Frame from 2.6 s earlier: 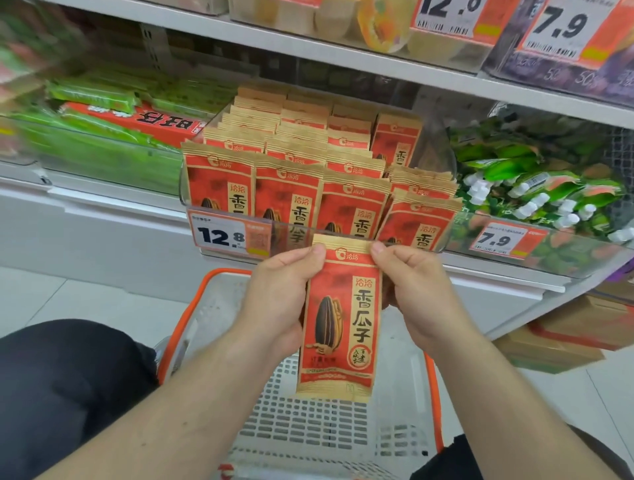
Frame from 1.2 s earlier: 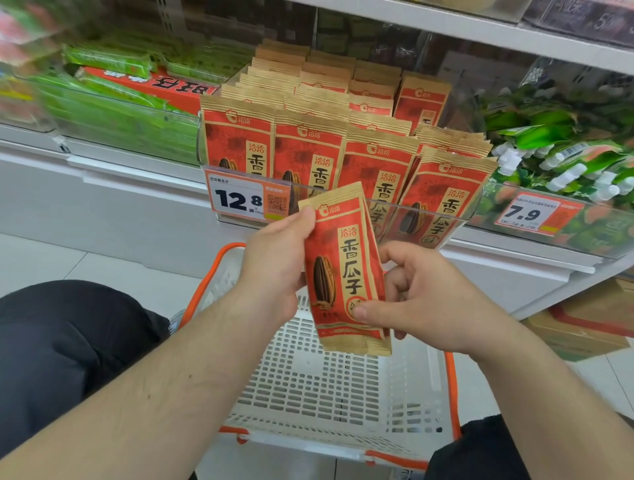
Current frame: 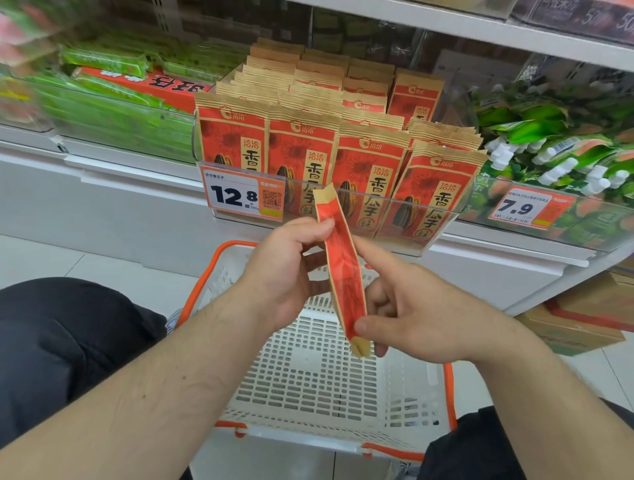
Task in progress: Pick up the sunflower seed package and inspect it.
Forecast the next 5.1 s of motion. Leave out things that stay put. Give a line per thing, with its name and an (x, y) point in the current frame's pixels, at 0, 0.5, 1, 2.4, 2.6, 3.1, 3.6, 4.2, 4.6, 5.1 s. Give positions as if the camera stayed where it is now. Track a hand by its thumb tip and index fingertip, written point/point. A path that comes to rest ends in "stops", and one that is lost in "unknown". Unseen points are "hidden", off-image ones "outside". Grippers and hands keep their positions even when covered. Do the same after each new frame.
red and tan sunflower seed package: (343, 270) (348, 274) (358, 267) (336, 259) (339, 256) (339, 271) (360, 296) (346, 262) (349, 265) (371, 267)
left hand: (334, 223)/(339, 226) (340, 226)/(352, 220) (349, 224)/(343, 233) (305, 213)/(318, 223) (307, 211)/(318, 222) (355, 242)/(323, 249) (377, 262)/(360, 267) (346, 227)/(347, 220) (345, 229)/(347, 232) (384, 310)/(344, 256)
right hand: (351, 324)/(324, 219) (351, 283)/(361, 205) (320, 283)/(365, 206) (347, 305)/(346, 265) (350, 306)/(345, 254) (336, 287)/(327, 250) (375, 243)/(380, 271) (360, 322)/(368, 287) (370, 321)/(371, 285) (399, 249)/(373, 279)

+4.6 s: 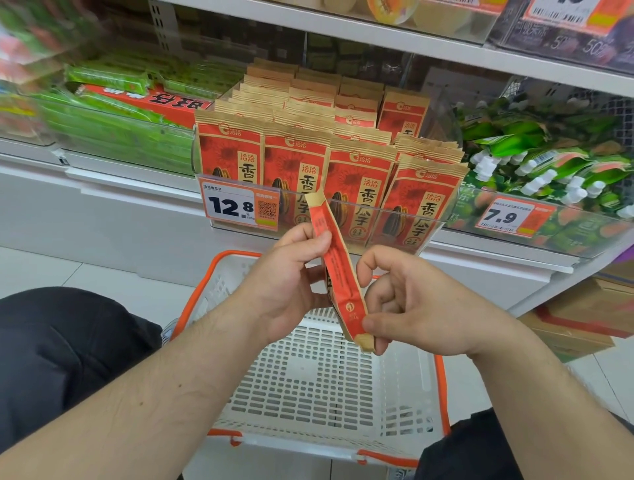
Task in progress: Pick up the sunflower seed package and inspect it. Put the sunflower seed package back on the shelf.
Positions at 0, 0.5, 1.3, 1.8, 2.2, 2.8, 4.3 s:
red and tan sunflower seed package: (340, 271) (361, 272) (366, 273) (324, 232) (402, 171) (510, 28) hidden
left hand: (336, 237)/(338, 241) (373, 313)/(335, 263) (377, 319)/(354, 270) (325, 211)/(318, 196) (376, 154)/(390, 165) (429, 85)/(418, 52) (415, 30)/(439, 33)
right hand: (361, 324)/(361, 290) (385, 255)/(363, 284) (378, 235)/(361, 280) (357, 300)/(350, 240) (360, 238)/(382, 200) (483, 74)/(500, 62) (450, 68)/(442, 71)

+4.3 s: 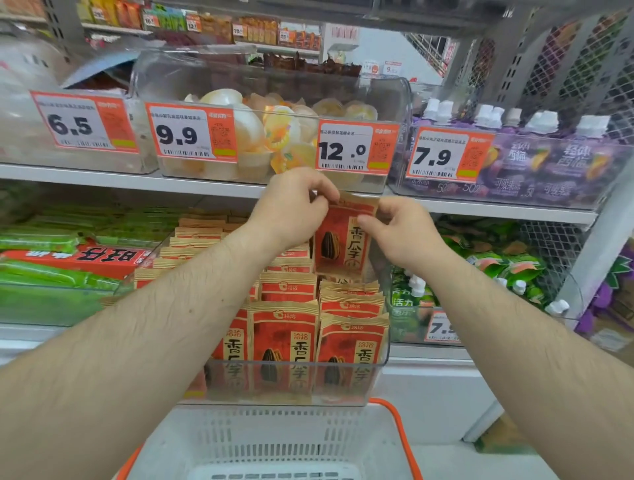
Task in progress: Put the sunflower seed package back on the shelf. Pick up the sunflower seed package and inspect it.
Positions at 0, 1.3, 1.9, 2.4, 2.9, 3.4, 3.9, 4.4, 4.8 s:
red and tan sunflower seed package: (344, 236) (275, 434) (255, 444) (246, 441) (244, 450) outside outside (242, 476) (240, 469)
left hand: (319, 194)/(339, 198) (252, 374)/(268, 370) (229, 378)/(247, 372) (215, 378)/(237, 373) (237, 382)/(245, 397) (282, 436)/(264, 458) (265, 418)/(260, 443) (240, 396)/(238, 423) (229, 406)/(253, 399)
right hand: (358, 215)/(353, 218) (302, 357)/(292, 398) (269, 453)/(270, 462) outside/(261, 461) outside/(235, 458) (288, 415)/(289, 459) (263, 464)/(251, 440) outside/(206, 435) outside/(244, 403)

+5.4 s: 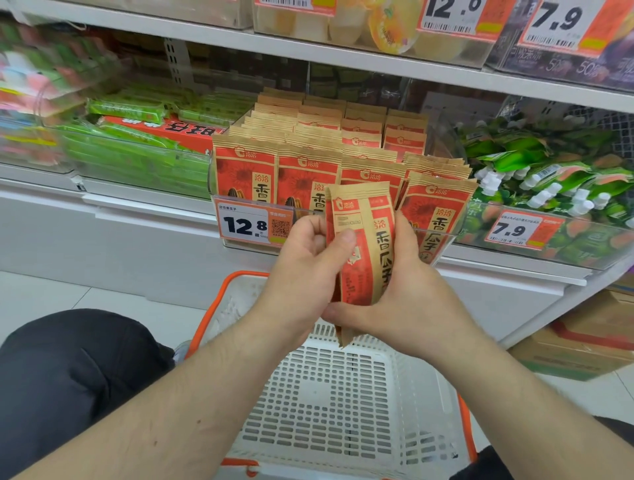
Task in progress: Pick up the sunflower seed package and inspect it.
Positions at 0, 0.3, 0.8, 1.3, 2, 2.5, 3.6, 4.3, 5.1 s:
red and tan sunflower seed package: (361, 259) (359, 272) (345, 269) (339, 268) (328, 258) (342, 295) (334, 282) (339, 281) (362, 284)
left hand: (350, 231)/(348, 231) (338, 230)/(342, 236) (323, 227)/(327, 234) (312, 227)/(321, 231) (339, 210)/(302, 220) (371, 271)/(339, 263) (336, 236)/(334, 245) (346, 236)/(321, 248) (372, 330)/(345, 288)
right hand: (318, 315)/(383, 204) (374, 224)/(364, 252) (367, 257)/(358, 284) (357, 282)/(351, 294) (340, 321)/(323, 258) (365, 241)/(365, 280) (341, 313)/(327, 261) (335, 342)/(317, 242) (368, 246)/(364, 281)

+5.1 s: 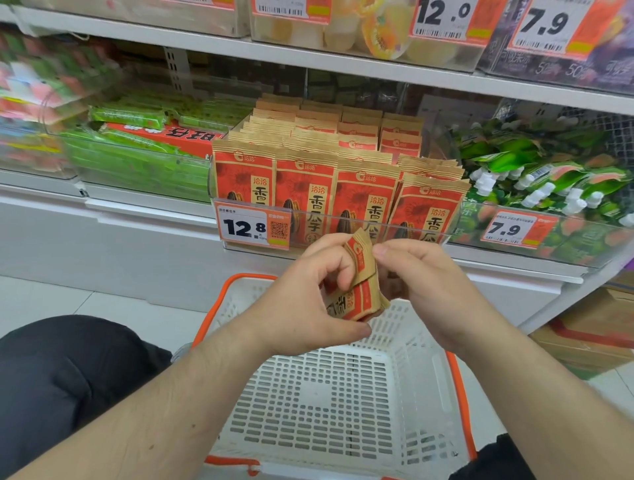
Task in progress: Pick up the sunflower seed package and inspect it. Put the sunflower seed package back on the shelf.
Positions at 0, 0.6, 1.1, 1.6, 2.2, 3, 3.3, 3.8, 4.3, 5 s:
red and tan sunflower seed package: (357, 282) (355, 284) (408, 195) (498, 84) (415, 157) (402, 142) stops
red and tan sunflower seed package: hidden hidden hidden hidden hidden (429, 161) (425, 144) (445, 123) (438, 100) (370, 247)
left hand: (368, 328)/(342, 286) (371, 318)/(344, 274) (454, 158)/(435, 154) (431, 128)/(415, 114) (432, 164)/(417, 176) (430, 166)/(419, 148) (431, 125)/(419, 108) (435, 90)/(438, 93) outside (357, 200)/(368, 204)
right hand: (363, 245)/(359, 279) (369, 246)/(361, 252) (409, 187)/(414, 165) (519, 88)/(520, 77) (430, 153)/(427, 148) (439, 159)/(424, 162) (433, 136)/(429, 137) (478, 82)/(475, 87) (508, 4)/outside (408, 181)/(396, 209)

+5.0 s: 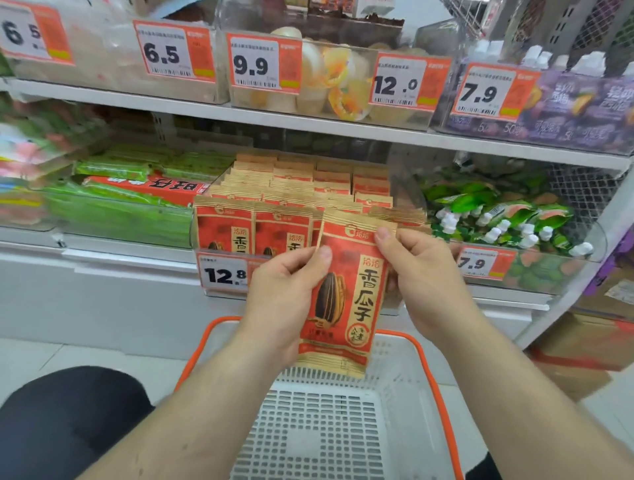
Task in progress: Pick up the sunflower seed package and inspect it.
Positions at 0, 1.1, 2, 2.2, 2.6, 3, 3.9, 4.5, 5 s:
red and tan sunflower seed package: (345, 292) (318, 279) (334, 311) (332, 311) (319, 288) (313, 289) (341, 301) (321, 290) (321, 284)
left hand: (329, 249)/(341, 252) (292, 242)/(306, 245) (342, 274)/(341, 289) (337, 273)/(346, 284) (307, 247)/(327, 267) (299, 251)/(339, 257) (311, 257)/(317, 273) (287, 251)/(299, 264) (291, 255)/(298, 262)
right hand: (374, 231)/(366, 256) (332, 333)/(329, 288) (358, 278)/(359, 313) (352, 277)/(353, 313) (333, 344)/(307, 269) (317, 332)/(328, 259) (376, 251)/(362, 288) (340, 301)/(334, 308) (330, 347)/(319, 292)

